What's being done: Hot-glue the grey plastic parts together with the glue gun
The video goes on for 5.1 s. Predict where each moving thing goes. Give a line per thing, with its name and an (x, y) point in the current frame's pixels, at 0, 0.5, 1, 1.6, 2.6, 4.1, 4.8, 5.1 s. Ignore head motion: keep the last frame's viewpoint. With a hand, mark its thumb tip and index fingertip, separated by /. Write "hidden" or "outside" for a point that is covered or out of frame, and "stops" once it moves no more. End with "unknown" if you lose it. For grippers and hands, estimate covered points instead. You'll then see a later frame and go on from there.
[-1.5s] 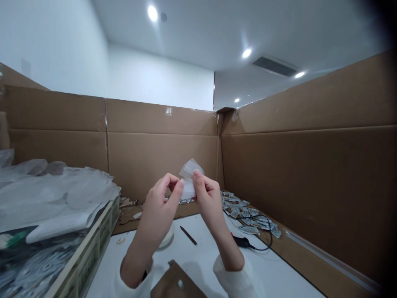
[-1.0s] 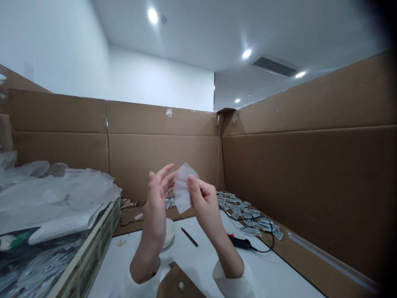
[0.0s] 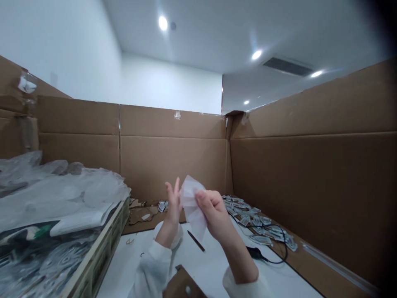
stack of translucent white film pieces: (193, 203) (192, 187) (184, 188) (178, 188) (193, 182) (178, 190) (196, 192) (195, 195)
left hand: (168, 178)/(185, 171) (172, 179)/(182, 195) (179, 175)/(179, 194) (170, 176)/(170, 195) (192, 178)/(192, 188) (189, 188)/(174, 168) (192, 177)/(199, 181) (198, 184)/(199, 209)
right hand: (194, 189)/(201, 213) (198, 180)/(201, 201) (186, 185)/(191, 204) (184, 183)/(187, 197) (195, 181)/(193, 196) (184, 189)/(185, 202) (194, 213)/(188, 180) (199, 206)/(189, 196)

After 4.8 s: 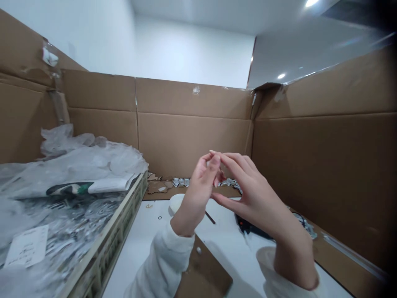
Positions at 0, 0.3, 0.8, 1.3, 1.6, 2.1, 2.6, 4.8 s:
left hand: (216, 152)/(221, 158) (223, 159)/(219, 185) (217, 160)/(229, 176) (221, 159)/(229, 174) (220, 160)/(227, 173) (213, 158)/(218, 166) (215, 163)/(214, 167) unknown
right hand: (214, 188)/(211, 154) (219, 183)/(209, 171) (215, 181)/(211, 165) (214, 179)/(210, 161) (210, 180)/(208, 163) (211, 174)/(210, 157) (210, 176)/(206, 161) (295, 154)/(281, 154)

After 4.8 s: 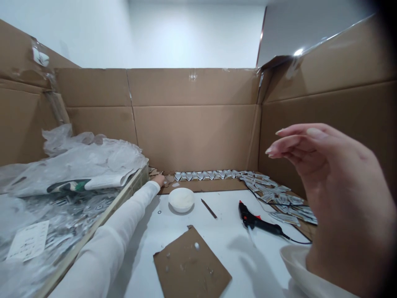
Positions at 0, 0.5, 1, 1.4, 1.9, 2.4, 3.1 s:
single translucent white film pane: hidden hidden (208, 153) (146, 187) (175, 168) (240, 144) (323, 120)
right hand: (301, 136)/(281, 138) (298, 135)/(278, 137) (219, 149)/(220, 154) (148, 183)/(163, 185) (176, 175)/(188, 174) (248, 144)/(261, 147) (339, 127)/(342, 145)

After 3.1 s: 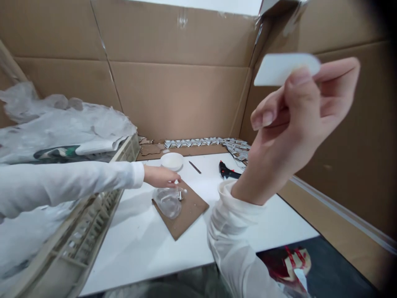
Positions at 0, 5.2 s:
single translucent white film pane: (286, 70) (194, 132)
left hand: (175, 190)/(180, 187) (189, 118)/(179, 144)
right hand: (294, 75)/(293, 92) (200, 131)/(210, 139)

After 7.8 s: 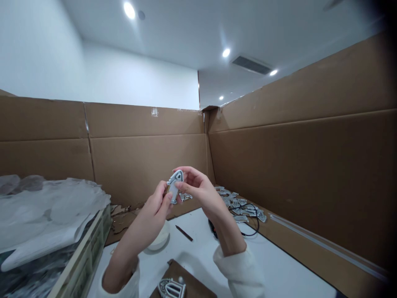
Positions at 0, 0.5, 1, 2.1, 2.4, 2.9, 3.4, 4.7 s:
single translucent white film pane: (174, 190) (174, 189) (168, 185) (158, 216) (155, 218) (156, 210) (165, 188) (166, 188)
grey arched plastic window frame: (175, 185) (175, 185) (169, 182) (158, 216) (156, 216) (157, 209) (167, 187) (166, 189)
left hand: (174, 190)/(173, 199) (174, 189)/(173, 197) (169, 185)/(168, 194) (155, 219)/(158, 215) (156, 221)/(156, 217) (161, 212)/(158, 214) (169, 193)/(170, 190) (171, 194)/(172, 191)
right hand: (175, 184)/(174, 174) (175, 181)/(174, 175) (169, 181)/(167, 168) (177, 185)/(173, 182) (178, 184)/(173, 182) (176, 186)/(171, 184) (167, 191)/(169, 185) (170, 184)/(172, 187)

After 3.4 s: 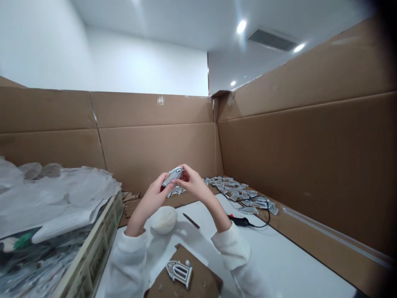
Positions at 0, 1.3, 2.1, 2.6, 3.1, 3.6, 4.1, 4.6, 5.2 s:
single translucent white film pane: (171, 178) (171, 178) (171, 172) (170, 172) (196, 162) hidden hidden hidden hidden
grey arched plastic window frame: (172, 176) (171, 178) (170, 180) (168, 180) (172, 173) (158, 152) (152, 156) (162, 172) (169, 174)
left hand: (174, 182)/(176, 179) (177, 184)/(177, 181) (174, 180)/(175, 176) (172, 177)/(171, 179) (171, 174)/(172, 177) (158, 156)/(157, 153) (158, 158)/(163, 154) (167, 178)/(166, 172) (173, 176)/(173, 172)
right hand: (173, 180)/(175, 175) (176, 174)/(177, 177) (177, 171)/(179, 179) (176, 172)/(178, 179) (198, 160)/(196, 166) (164, 198)/(171, 205) (219, 201)/(221, 200) (218, 203)/(221, 202) (211, 216)/(213, 217)

